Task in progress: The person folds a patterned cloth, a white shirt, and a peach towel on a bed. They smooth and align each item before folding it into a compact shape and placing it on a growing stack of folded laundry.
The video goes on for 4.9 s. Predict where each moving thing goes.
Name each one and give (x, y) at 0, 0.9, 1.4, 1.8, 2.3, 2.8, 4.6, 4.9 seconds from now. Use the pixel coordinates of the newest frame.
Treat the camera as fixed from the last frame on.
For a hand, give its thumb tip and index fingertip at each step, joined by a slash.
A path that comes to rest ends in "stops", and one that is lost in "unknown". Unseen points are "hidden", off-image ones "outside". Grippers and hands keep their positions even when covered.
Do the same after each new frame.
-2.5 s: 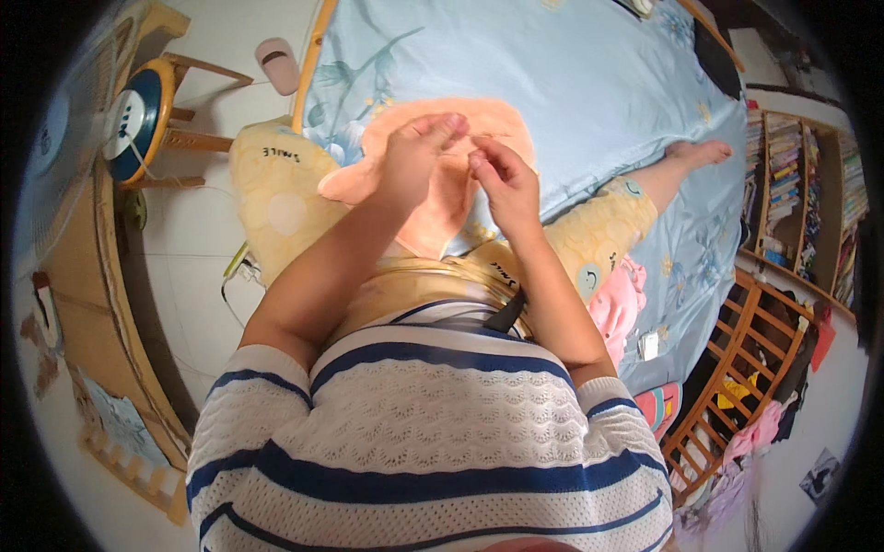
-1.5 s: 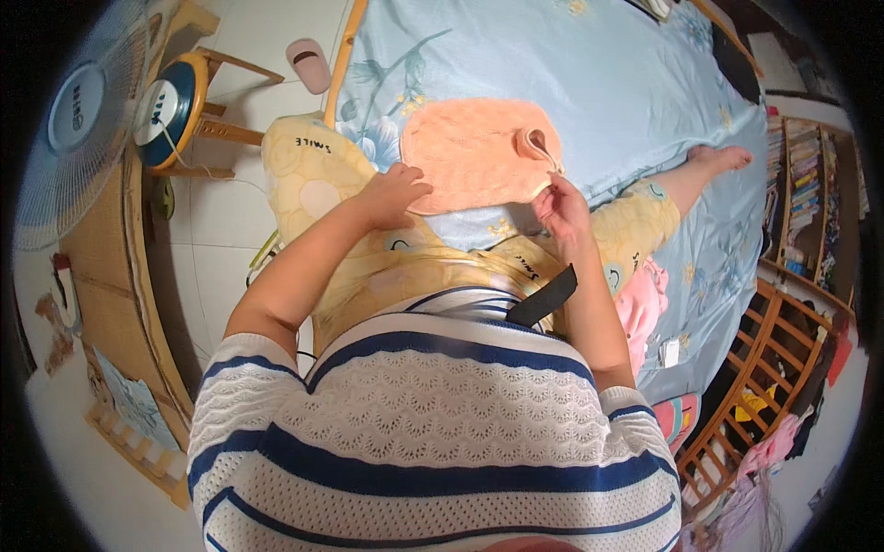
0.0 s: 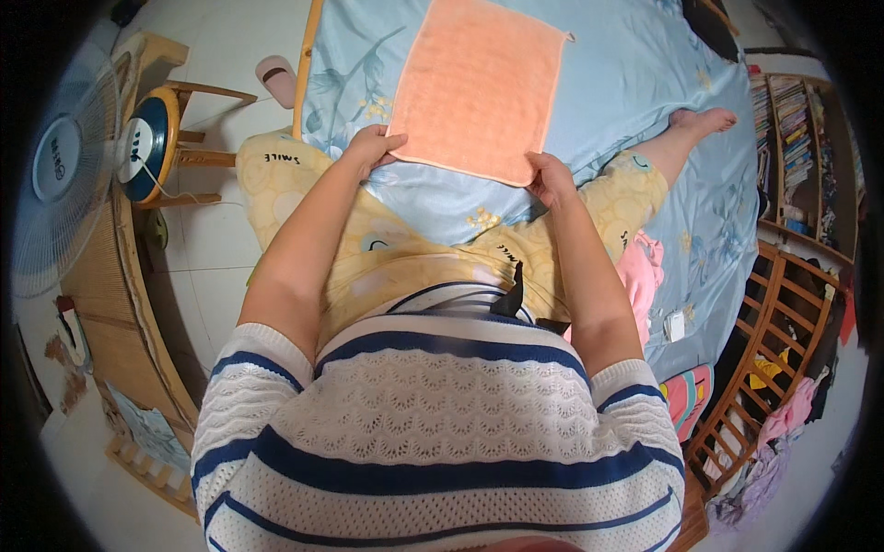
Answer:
peach towel: (478, 91) (472, 117) (466, 114) (464, 107) (462, 106) (464, 113) (466, 123) (466, 121)
left hand: (405, 137)/(399, 135) (425, 157)/(431, 123) (454, 191)/(464, 152) (456, 196)/(467, 156) (456, 198)/(467, 159) (453, 193)/(463, 158) (493, 230)/(515, 214) (491, 231)/(515, 214)
right hand: (529, 154)/(526, 156) (507, 169)/(505, 159) (454, 39)/(454, 33) (439, 17)/(447, 16) (433, 21)/(435, 8) (476, 57)/(470, 32) (561, 65)/(563, 70) (565, 63)/(562, 69)

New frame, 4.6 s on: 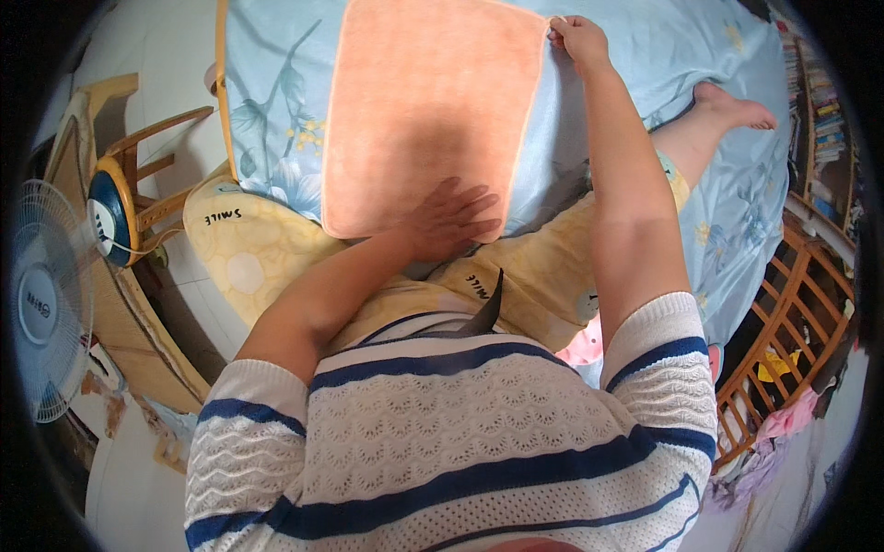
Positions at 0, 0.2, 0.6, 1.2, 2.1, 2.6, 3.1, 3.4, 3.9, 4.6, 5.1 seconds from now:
left hand: (472, 241)/(496, 223) (470, 241)/(495, 222) (473, 244)/(494, 223) (470, 244)/(495, 221) (469, 245)/(494, 222) (471, 244)/(494, 222) (471, 243)/(494, 221) (470, 245)/(494, 222) (469, 243)/(493, 221) (471, 245)/(495, 224) (403, 199)/(409, 162)
right hand: (549, 19)/(553, 25) (555, 17)/(552, 23) (563, 17)/(557, 24) (540, 27)/(553, 31) (550, 24)/(555, 31) (533, 41)/(532, 32) (514, 57)/(507, 37) (509, 69)/(489, 44) (525, 28)/(536, 11) (563, 10)/outside (497, 183)/(502, 170)

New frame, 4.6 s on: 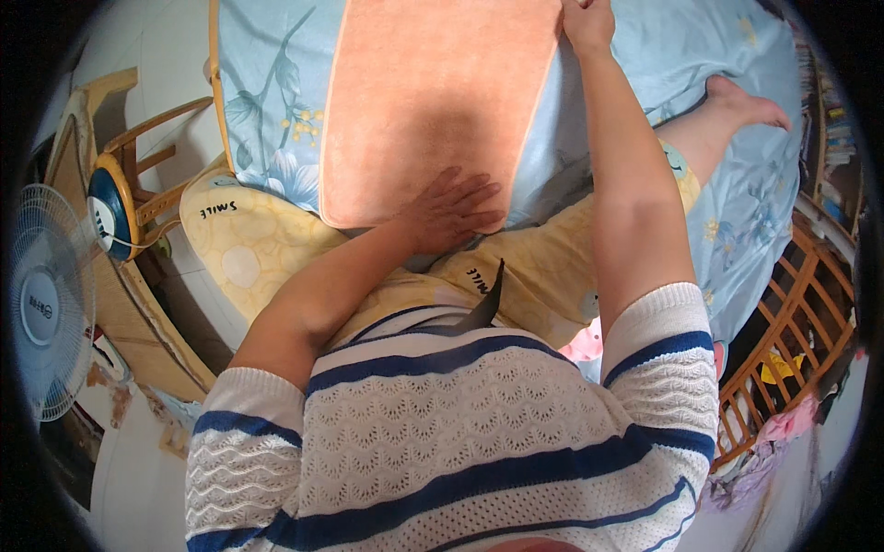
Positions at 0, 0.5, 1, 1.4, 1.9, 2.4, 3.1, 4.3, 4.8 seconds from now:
peach towel: (434, 101) (441, 105) (435, 99) (424, 131) (443, 72) (449, 68) (449, 70) (450, 59) (478, 69)
left hand: (474, 235)/(499, 214) (404, 187)/(409, 150) (339, 178)/(326, 165) (321, 221)/(330, 194) (336, 19)/(339, 23) (368, 0)/(352, 0) (405, 57)/(405, 17) (357, 77)/(340, 76) (441, 77)/(427, 49)
right hand: outside (501, 172)/(507, 159) (494, 211)/(493, 194) (489, 235)/(487, 226) (570, 69)/(559, 75) (564, 50)/(565, 65) (493, 83)/(505, 43) (537, 98)/(550, 102) (507, 88)/(512, 78)

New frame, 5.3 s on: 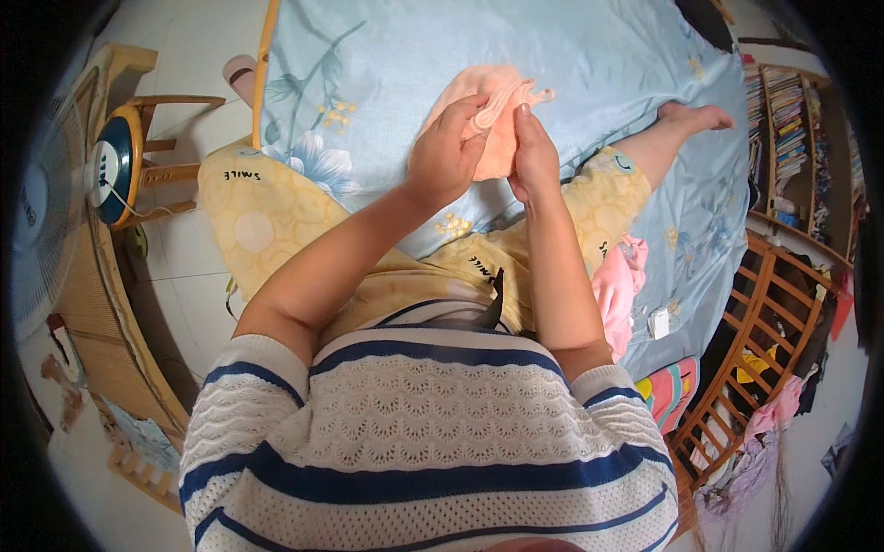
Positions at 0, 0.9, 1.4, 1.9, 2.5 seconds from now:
peach towel: (486, 121) (482, 157) (494, 171) (487, 188) (465, 222)
left hand: (484, 138)/(488, 107) (439, 129)/(486, 127) (465, 141)/(480, 124) (468, 148)/(482, 136) (486, 173)/(497, 165)
right hand: (524, 103)/(499, 110) (519, 177)/(542, 147) (539, 169)/(551, 142) (547, 163)/(560, 144) (499, 160)/(505, 148)

